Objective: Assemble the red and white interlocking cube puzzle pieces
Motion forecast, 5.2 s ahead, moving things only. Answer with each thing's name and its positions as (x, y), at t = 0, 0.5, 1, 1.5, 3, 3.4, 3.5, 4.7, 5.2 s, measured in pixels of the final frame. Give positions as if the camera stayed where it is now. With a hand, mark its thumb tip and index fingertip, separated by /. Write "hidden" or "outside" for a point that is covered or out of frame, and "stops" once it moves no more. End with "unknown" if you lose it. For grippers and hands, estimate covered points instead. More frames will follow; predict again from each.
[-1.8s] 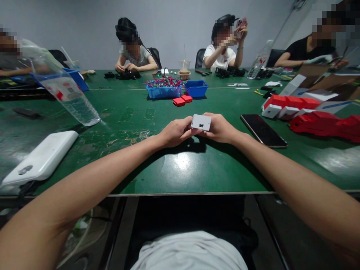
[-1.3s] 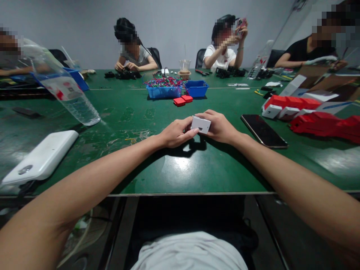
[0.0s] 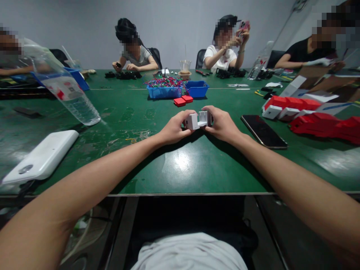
left hand: (193, 131)/(196, 116) (198, 129)/(193, 114) (192, 129)/(187, 118) (197, 130)/(193, 119) (188, 128)/(188, 118) (189, 128)/(186, 120) (189, 129)/(187, 119) (192, 128)/(188, 121) (190, 125)/(187, 115)
right hand: (204, 126)/(201, 112) (204, 129)/(204, 115) (198, 129)/(201, 120) (199, 130)/(200, 121) (196, 130)/(193, 119) (194, 125)/(198, 114) (195, 122)/(199, 112) (204, 107)/(204, 118) (201, 112)/(201, 124)

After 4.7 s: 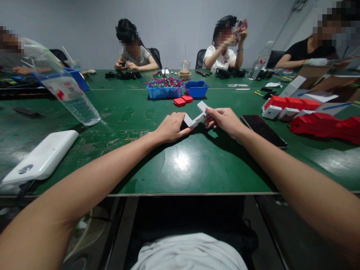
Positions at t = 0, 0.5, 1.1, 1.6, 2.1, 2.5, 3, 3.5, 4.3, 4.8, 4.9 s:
left hand: (192, 129)/(188, 121) (190, 125)/(187, 115) (184, 108)/(184, 118) (184, 109)/(183, 119) (192, 123)/(186, 114) (193, 126)/(187, 116) (193, 130)/(187, 119) (192, 121)/(187, 118) (194, 127)/(188, 119) (197, 141)/(186, 131) (198, 142)/(186, 132)
right hand: (204, 107)/(204, 119) (201, 112)/(201, 124) (198, 127)/(199, 116) (198, 118)/(199, 118) (201, 110)/(200, 113) (196, 126)/(199, 113) (195, 126)/(198, 110) (197, 119)/(200, 115) (200, 109)/(201, 108) (194, 121)/(196, 107) (195, 123)/(194, 109)

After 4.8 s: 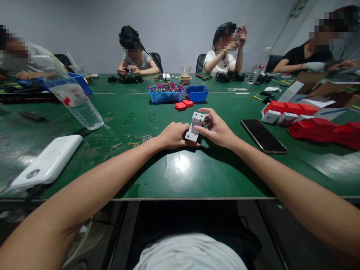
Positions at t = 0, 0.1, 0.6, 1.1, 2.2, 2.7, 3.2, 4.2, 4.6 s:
white U-shaped plastic base: (195, 127) (195, 128) (199, 128) (197, 129) (197, 134) (196, 131) (195, 130) stops
red plastic block: (181, 106) (181, 106) (181, 106) hidden (188, 135) (188, 132) (187, 133) stops
red plastic block: (188, 103) (188, 103) (188, 103) (190, 103) hidden (202, 128) (203, 128) (209, 126) (209, 126)
left hand: (199, 146)/(188, 136) (199, 148)/(187, 137) (185, 124)/(182, 116) (196, 110)/(191, 101) (202, 152)/(201, 115) (200, 149)/(195, 119) stops
right hand: (196, 127)/(197, 114) (196, 129)/(195, 116) (199, 124)/(196, 118) (197, 124)/(194, 118) (198, 127)/(193, 119) (202, 123)/(195, 121) (199, 133)/(199, 130) (204, 130)/(204, 121) (206, 135)/(202, 125)

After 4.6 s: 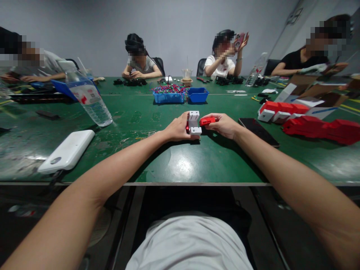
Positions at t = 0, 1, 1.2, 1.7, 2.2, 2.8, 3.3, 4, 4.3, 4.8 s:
right hand: (206, 129)/(202, 120) (202, 124)/(204, 117) (204, 127)/(205, 119) (205, 127)/(206, 119) (203, 129)/(207, 119) (203, 128)/(204, 117) (205, 121)/(206, 114) (203, 124)/(203, 116) stops

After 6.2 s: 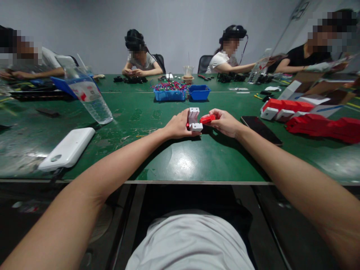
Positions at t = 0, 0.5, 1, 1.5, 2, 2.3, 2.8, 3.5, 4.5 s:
right hand: (205, 126)/(212, 116) (202, 121)/(206, 116) (205, 115)/(210, 114) (204, 124)/(208, 115) (205, 126)/(207, 118) (202, 123)/(205, 117) (203, 123)/(206, 119) (208, 103)/(206, 117) (204, 116)/(206, 117)

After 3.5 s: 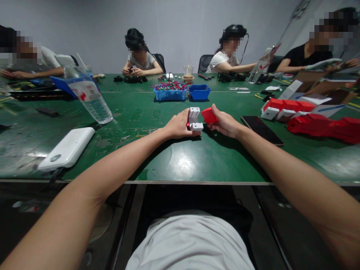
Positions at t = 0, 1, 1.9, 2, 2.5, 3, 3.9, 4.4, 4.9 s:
right hand: (209, 102)/(207, 117) (204, 116)/(206, 117) (204, 125)/(208, 116) (205, 124)/(209, 115) (205, 125)/(211, 116) (205, 126)/(212, 118) (205, 114)/(210, 111) (208, 109)/(208, 115) (210, 110)/(208, 111)

